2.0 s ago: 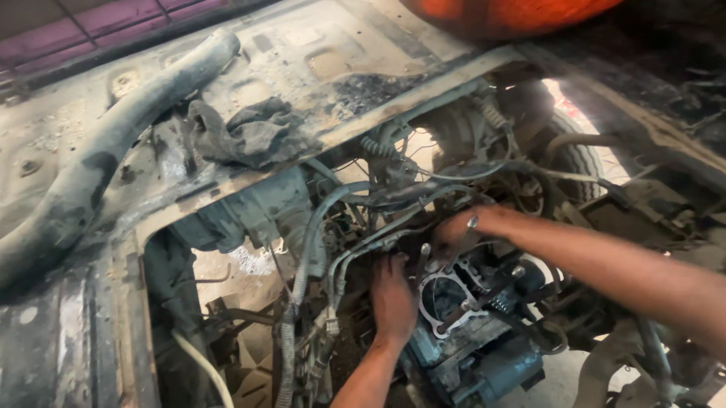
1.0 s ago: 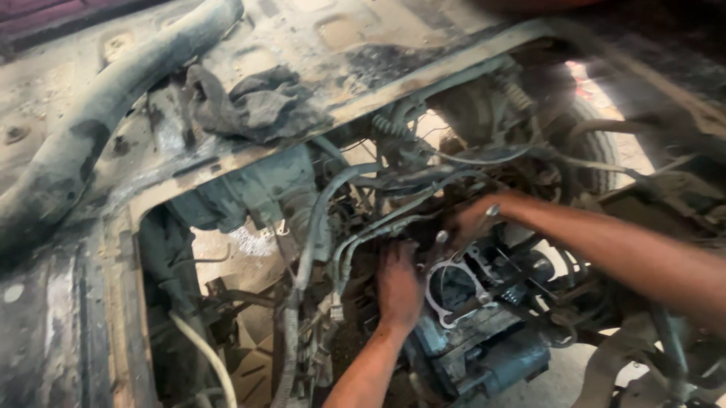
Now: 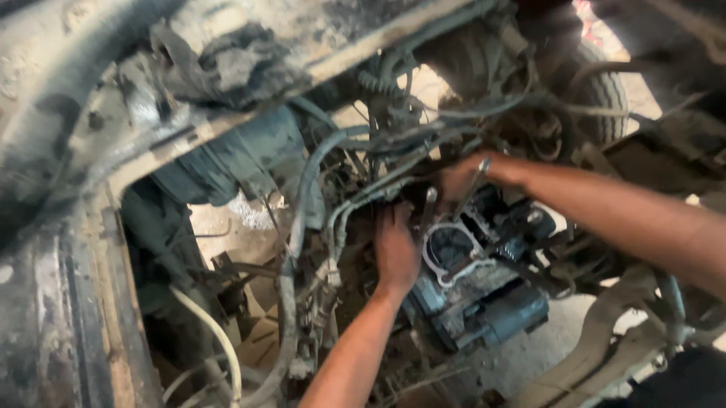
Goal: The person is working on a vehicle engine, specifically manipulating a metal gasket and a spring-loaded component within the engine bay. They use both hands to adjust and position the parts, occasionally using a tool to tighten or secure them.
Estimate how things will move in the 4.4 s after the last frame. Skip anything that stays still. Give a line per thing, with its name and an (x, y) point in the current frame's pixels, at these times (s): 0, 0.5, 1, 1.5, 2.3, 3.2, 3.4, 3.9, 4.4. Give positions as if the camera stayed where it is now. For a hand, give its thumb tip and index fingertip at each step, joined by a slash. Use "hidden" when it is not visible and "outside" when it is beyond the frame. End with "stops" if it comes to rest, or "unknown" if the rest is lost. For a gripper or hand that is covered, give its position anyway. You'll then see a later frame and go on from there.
thin metal wire cable: (438, 240) (429, 238) (432, 236) (435, 233) (441, 232) (432, 239) (439, 232) (473, 186) (462, 202)
left hand: (420, 225)/(409, 206) (413, 229)/(420, 210) (416, 228)/(417, 211) (410, 226)/(416, 212) (416, 220)/(418, 206) (417, 219)/(406, 195) (417, 227)/(417, 207) (421, 229)/(425, 212) (414, 233)/(421, 224)
right hand: (440, 215)/(426, 206) (439, 213)/(430, 206) (442, 209)/(438, 200) (444, 212)/(446, 203) (437, 210)/(439, 201) (426, 209)/(414, 206) (438, 177)/(429, 175) (528, 187)/(523, 188) (525, 208)/(522, 208)

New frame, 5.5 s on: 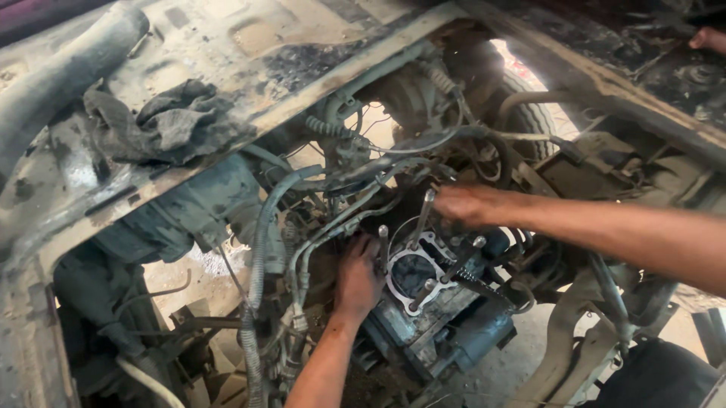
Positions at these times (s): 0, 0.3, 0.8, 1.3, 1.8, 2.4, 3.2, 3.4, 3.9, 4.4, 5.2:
thin metal wire cable: (406, 224) (405, 224) (406, 229) (404, 236) (403, 243) (403, 240) (408, 237) (416, 235) (427, 231) (393, 208) (387, 201)
right hand: (452, 219)/(445, 216) (445, 223)/(442, 212) (445, 230)/(437, 223) (453, 232)/(446, 238) (453, 234)/(447, 241) (461, 236)/(438, 225) (453, 240)/(443, 238) (471, 228)/(454, 222) (481, 253)/(473, 247) (473, 252)/(472, 255) (469, 258)/(458, 248)

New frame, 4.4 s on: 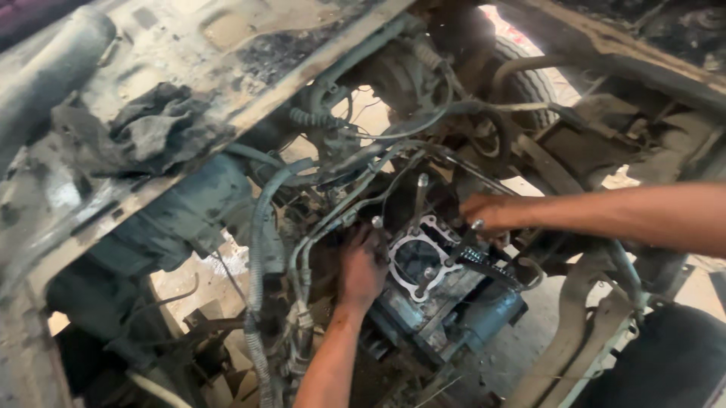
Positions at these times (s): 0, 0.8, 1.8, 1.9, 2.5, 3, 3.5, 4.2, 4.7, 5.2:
thin metal wire cable: (388, 193) (382, 186) (378, 191) (379, 189) (373, 199) (367, 197) (367, 194) (360, 195) (363, 193) (367, 192)
left hand: (380, 248)/(384, 233) (376, 249)/(382, 234) (378, 252)/(383, 235) (377, 252)/(384, 235) (373, 255)/(375, 242) (365, 249)/(367, 238) (364, 247)/(365, 239) (366, 248)/(369, 241) (368, 249)/(367, 235) (367, 249)/(368, 231)
right hand: (475, 229)/(474, 231) (472, 235)/(460, 226) (468, 233)/(464, 230) (461, 218)/(455, 215) (584, 281)/(569, 267) (485, 248)/(473, 231) (477, 239)/(477, 236) (475, 243)/(473, 242) (461, 242)/(466, 242) (471, 242)/(472, 243)

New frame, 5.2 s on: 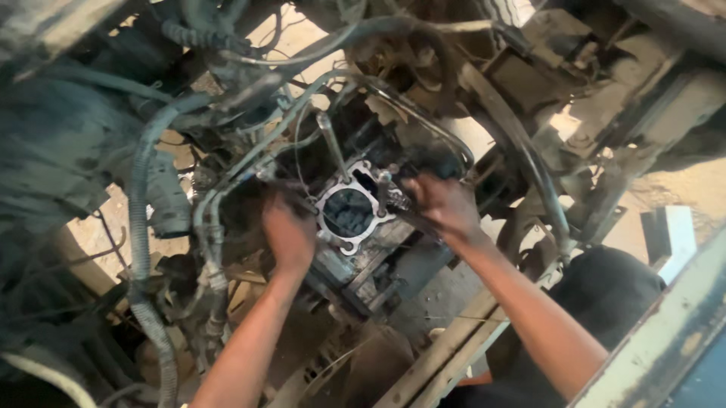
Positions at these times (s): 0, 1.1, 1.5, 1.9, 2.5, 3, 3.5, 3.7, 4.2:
left hand: (302, 206)/(300, 186) (293, 197)/(288, 179) (292, 202)/(284, 176) (288, 201)/(288, 180) (291, 202)/(290, 178) (285, 209)/(271, 178) (295, 201)/(280, 173) (291, 201)/(280, 174) (290, 201)/(286, 176)
right hand: (420, 193)/(421, 193) (426, 196)/(418, 180) (432, 196)/(427, 181) (433, 207)/(434, 189) (432, 204)/(435, 192) (417, 199)/(421, 191) (415, 187)/(423, 191) (417, 189)/(422, 191) (423, 189)/(431, 196)

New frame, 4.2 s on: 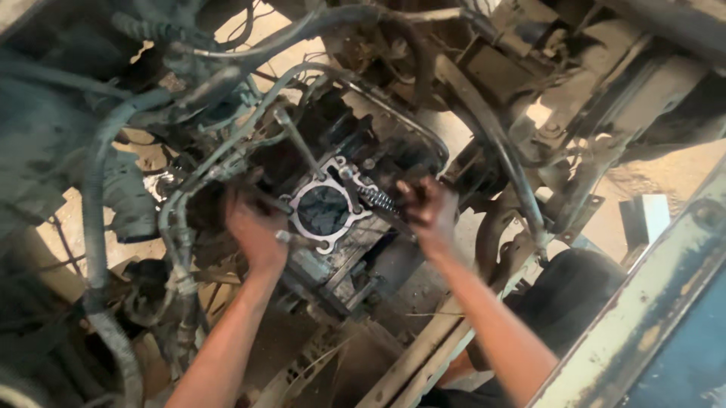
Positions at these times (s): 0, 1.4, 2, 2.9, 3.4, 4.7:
right hand: (406, 187)/(414, 194) (392, 201)/(393, 189) (416, 203)/(407, 179) (386, 182)/(392, 175) (381, 180)/(384, 173) (373, 182)/(370, 168)

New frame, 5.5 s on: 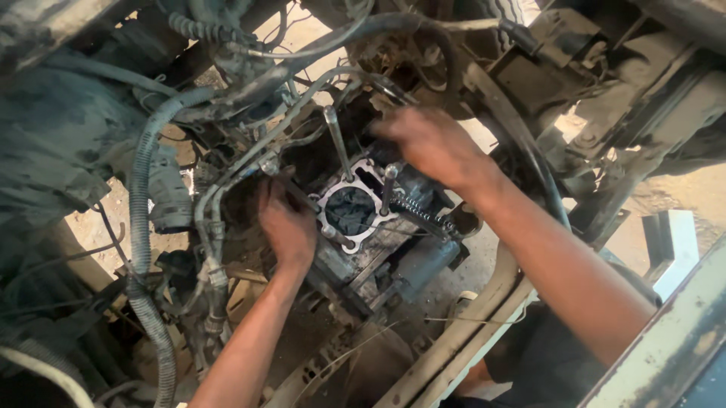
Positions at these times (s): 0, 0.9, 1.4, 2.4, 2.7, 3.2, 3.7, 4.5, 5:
right hand: (410, 158)/(387, 142) (394, 161)/(367, 143) (399, 154)/(379, 125) (407, 157)/(384, 129) (397, 145)/(392, 142) (390, 157)/(381, 150) (398, 167)/(386, 153) (391, 159)/(376, 146) (403, 152)/(384, 146)

